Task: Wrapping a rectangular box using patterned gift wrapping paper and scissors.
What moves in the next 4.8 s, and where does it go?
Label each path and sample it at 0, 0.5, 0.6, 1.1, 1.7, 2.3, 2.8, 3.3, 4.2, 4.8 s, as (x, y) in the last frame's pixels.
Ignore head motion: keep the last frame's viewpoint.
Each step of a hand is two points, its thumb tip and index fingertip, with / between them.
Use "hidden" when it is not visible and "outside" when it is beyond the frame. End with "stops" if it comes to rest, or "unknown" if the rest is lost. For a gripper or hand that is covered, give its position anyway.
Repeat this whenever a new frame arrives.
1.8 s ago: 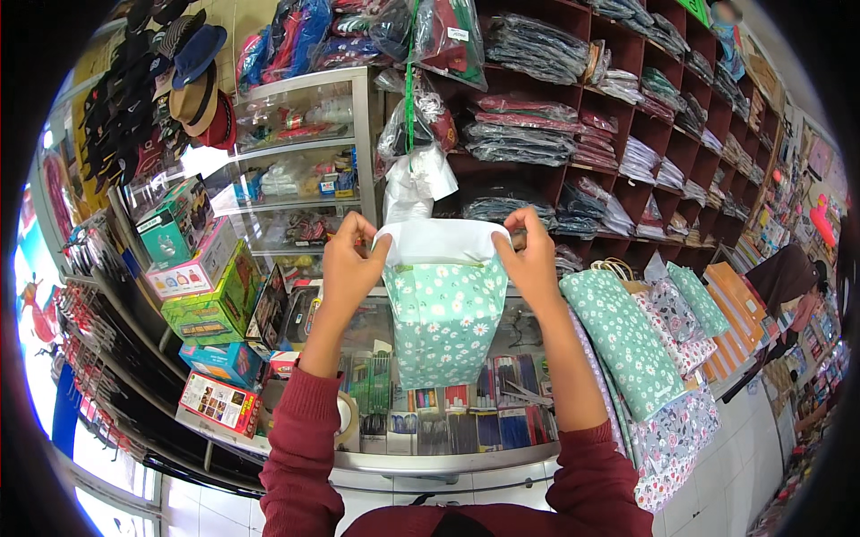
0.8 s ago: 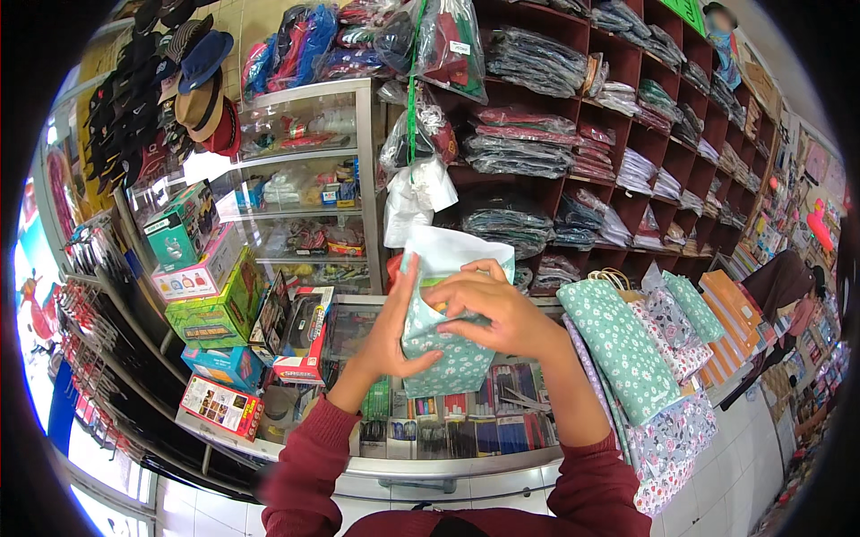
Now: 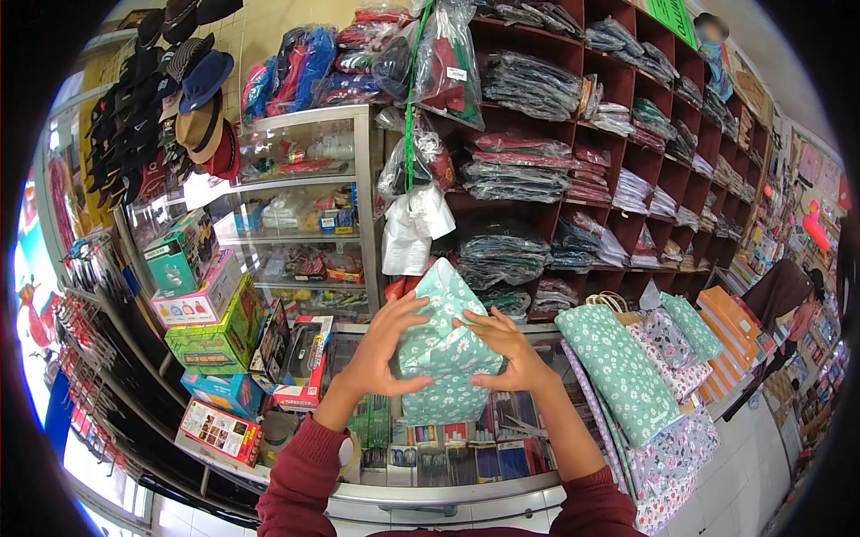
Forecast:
left hand: (430, 379)/(428, 313) (440, 390)/(441, 342) (437, 388)/(439, 339) (430, 298)/(434, 291) (428, 311)/(431, 298) (446, 312)/(444, 283) (448, 278)/(441, 269) (438, 368)/(454, 312) (433, 382)/(457, 366) (444, 387)/(462, 373)
right hand: (469, 385)/(459, 331) (490, 365)/(466, 325) (501, 335)/(461, 309) (463, 296)/(463, 268) (449, 317)/(453, 300) (460, 303)/(454, 292) (474, 357)/(464, 322) (469, 372)/(463, 338) (473, 382)/(461, 344) (485, 373)/(457, 354)

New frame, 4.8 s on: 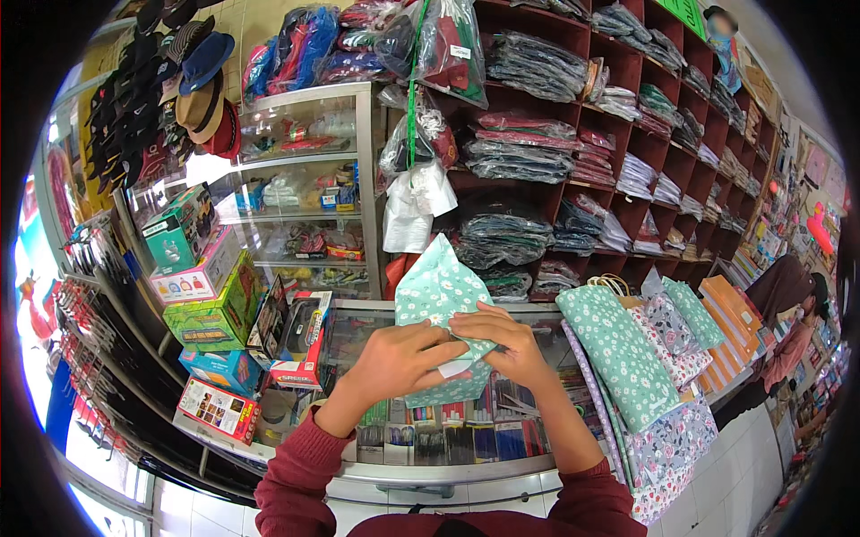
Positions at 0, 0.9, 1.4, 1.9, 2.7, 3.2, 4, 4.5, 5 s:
left hand: (441, 364)/(459, 350) (473, 371)/(466, 356) (457, 379)/(465, 358) (475, 371)/(476, 363) (459, 372)/(463, 343) (460, 368)/(477, 351) (406, 352)/(441, 337) (402, 352)/(441, 334) (401, 352)/(421, 324)
right hand: (483, 351)/(455, 330) (469, 357)/(460, 327) (468, 371)/(475, 337) (468, 368)/(478, 327) (471, 356)/(467, 323) (472, 356)/(467, 330) (476, 347)/(452, 328) (483, 345)/(464, 326) (484, 346)/(469, 324)

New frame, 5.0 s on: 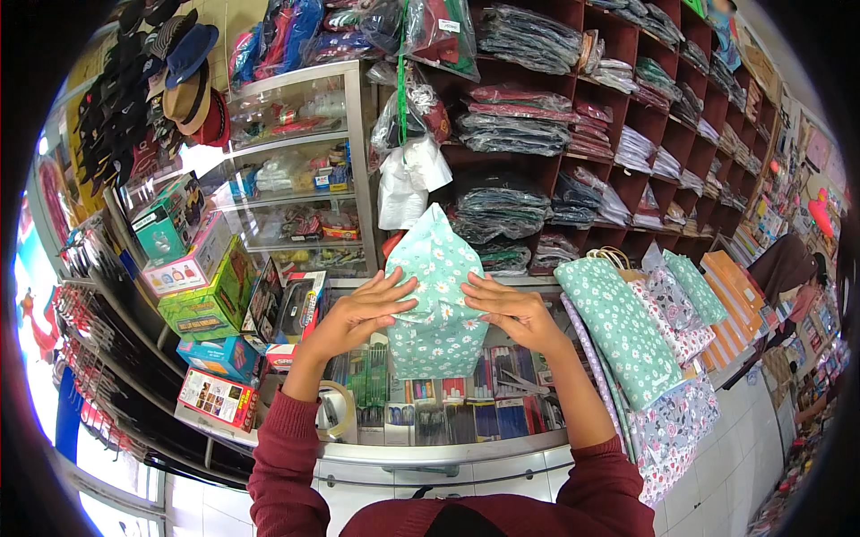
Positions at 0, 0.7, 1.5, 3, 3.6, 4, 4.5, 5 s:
left hand: (396, 330)/(416, 300) (401, 322)/(439, 309) (410, 316)/(438, 310) (422, 322)/(432, 299) (450, 344)/(441, 336) (450, 357)/(439, 355) (438, 355)/(432, 346) (416, 378)/(411, 333)
right hand: (481, 321)/(465, 299) (451, 340)/(440, 325) (434, 355)/(424, 337) (447, 343)/(454, 307) (452, 335)/(453, 302) (455, 338)/(453, 307) (466, 327)/(450, 309) (468, 329)/(452, 308)

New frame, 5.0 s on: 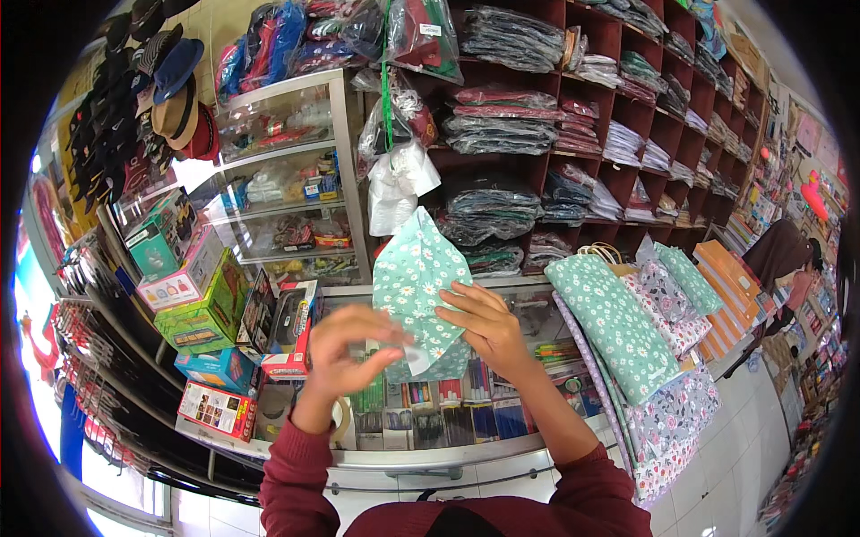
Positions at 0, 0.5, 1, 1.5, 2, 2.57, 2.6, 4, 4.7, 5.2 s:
left hand: (407, 381)/(399, 337) (393, 324)/(429, 304) (385, 324)/(407, 303) (411, 354)/(430, 340) (411, 377)/(429, 358) (411, 382)/(422, 370) (412, 382)/(423, 370) (430, 345)/(428, 330) (419, 353)/(429, 334) (427, 349)/(433, 332)
right hand: (459, 330)/(441, 311) (465, 316)/(447, 300) (460, 319)/(448, 304) (459, 318)/(450, 306) (440, 355)/(441, 346) (442, 354)/(437, 348) (443, 354)/(438, 347) (441, 355)/(443, 352) (436, 357)/(439, 334) (436, 351)/(439, 333)

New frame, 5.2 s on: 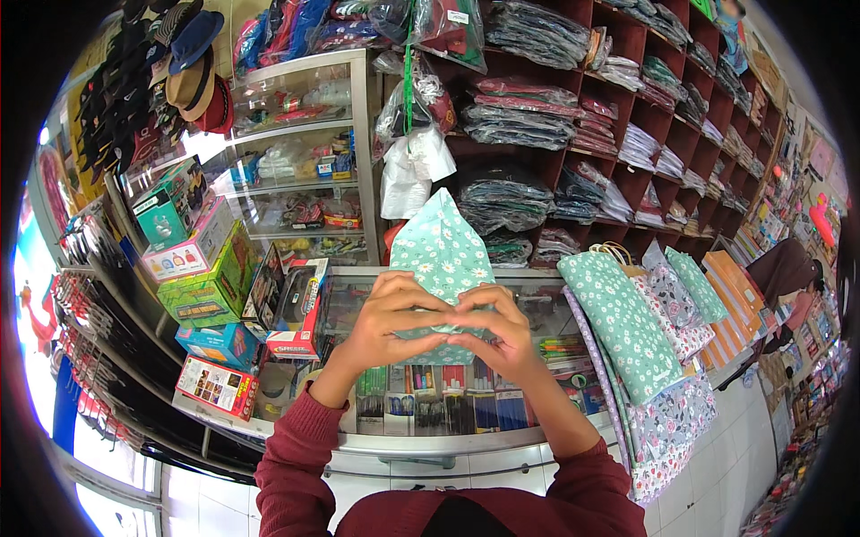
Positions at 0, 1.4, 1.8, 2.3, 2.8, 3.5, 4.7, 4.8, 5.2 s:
left hand: (440, 336)/(449, 318) (432, 324)/(439, 315) (439, 324)/(446, 316) (440, 326)/(446, 315) (445, 333)/(447, 321) (447, 330)/(445, 315) (445, 327)/(442, 320) (447, 329)/(444, 323) (422, 323)/(451, 299)
right hand: (449, 338)/(455, 320) (458, 330)/(457, 321) (461, 337)/(463, 330) (469, 340)/(456, 325) (473, 336)/(461, 329) (474, 327)/(460, 317) (457, 329)/(460, 320) (458, 329)/(460, 322) (472, 310)/(455, 286)

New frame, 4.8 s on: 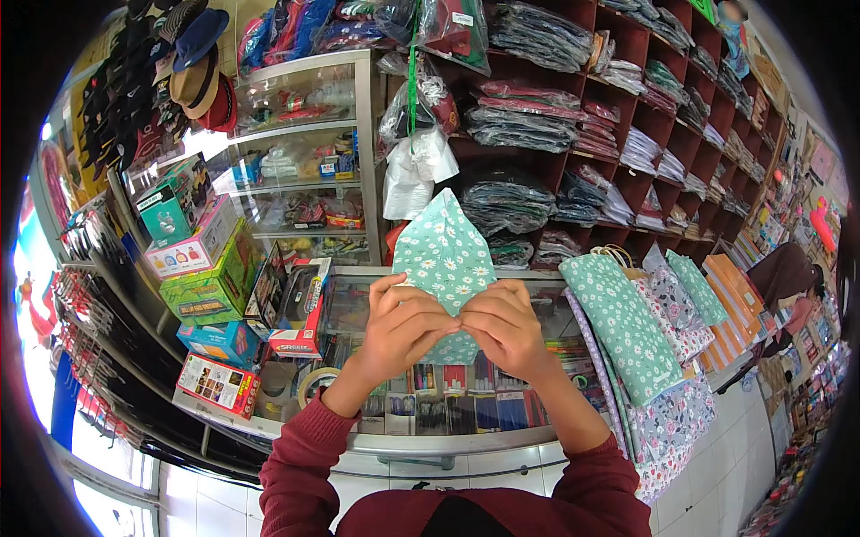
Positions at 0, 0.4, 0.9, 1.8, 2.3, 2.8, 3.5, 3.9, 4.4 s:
left hand: (449, 328)/(447, 322) (425, 322)/(454, 298) (412, 311)/(440, 284) (419, 308)/(448, 286) (421, 300)/(441, 255) (422, 302)/(450, 286) (431, 300)/(457, 282) (424, 302)/(452, 289) (414, 295)/(447, 280)
right hand: (461, 328)/(463, 321) (474, 310)/(457, 286) (482, 306)/(460, 285) (466, 312)/(460, 289) (451, 305)/(453, 294) (458, 356)/(440, 345) (488, 295)/(472, 277) (490, 290)/(466, 279) (480, 297)/(459, 286)

